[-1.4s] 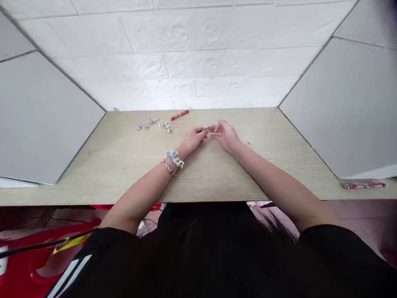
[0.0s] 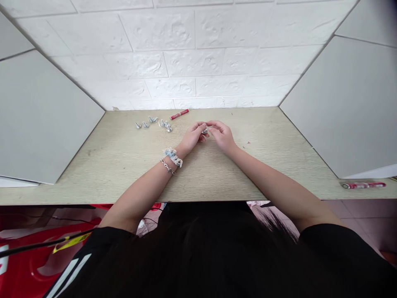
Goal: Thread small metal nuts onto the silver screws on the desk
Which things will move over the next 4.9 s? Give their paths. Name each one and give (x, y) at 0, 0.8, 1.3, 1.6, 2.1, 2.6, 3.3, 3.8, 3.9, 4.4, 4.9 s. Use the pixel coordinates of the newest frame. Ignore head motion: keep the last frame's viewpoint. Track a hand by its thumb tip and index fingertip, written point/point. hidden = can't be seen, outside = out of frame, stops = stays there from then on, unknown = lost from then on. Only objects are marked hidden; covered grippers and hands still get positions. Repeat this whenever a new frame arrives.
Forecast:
left hand: (206, 124)/(208, 127) (206, 125)/(206, 121) (207, 125)/(206, 122) (209, 127)/(210, 130) (213, 129)/(211, 135) (206, 125)/(207, 133) (205, 124)/(202, 131) (207, 126)/(203, 136) stops
right hand: (208, 128)/(205, 125) (209, 126)/(206, 131) (203, 131)/(202, 129) (206, 129)/(204, 127) (208, 133)/(202, 130) (208, 132)/(204, 130) (207, 132)/(204, 129) (205, 132)/(204, 135) (205, 131)/(205, 137) (205, 133)/(204, 130) (205, 132)/(203, 135)

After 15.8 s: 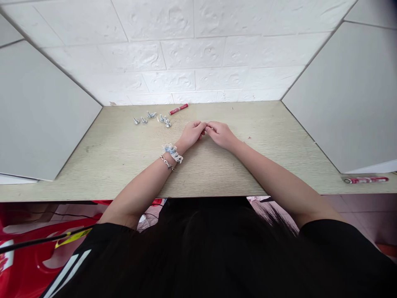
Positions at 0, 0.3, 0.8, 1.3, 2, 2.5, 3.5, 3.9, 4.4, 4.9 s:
right hand: (206, 128)/(205, 135) (206, 128)/(204, 135) (206, 129)/(205, 135) (206, 131)/(208, 135) (205, 130)/(203, 131) (205, 130)/(203, 126) (204, 130)/(202, 127) (205, 129)/(203, 129) (205, 128)/(204, 132) (205, 130)/(203, 128)

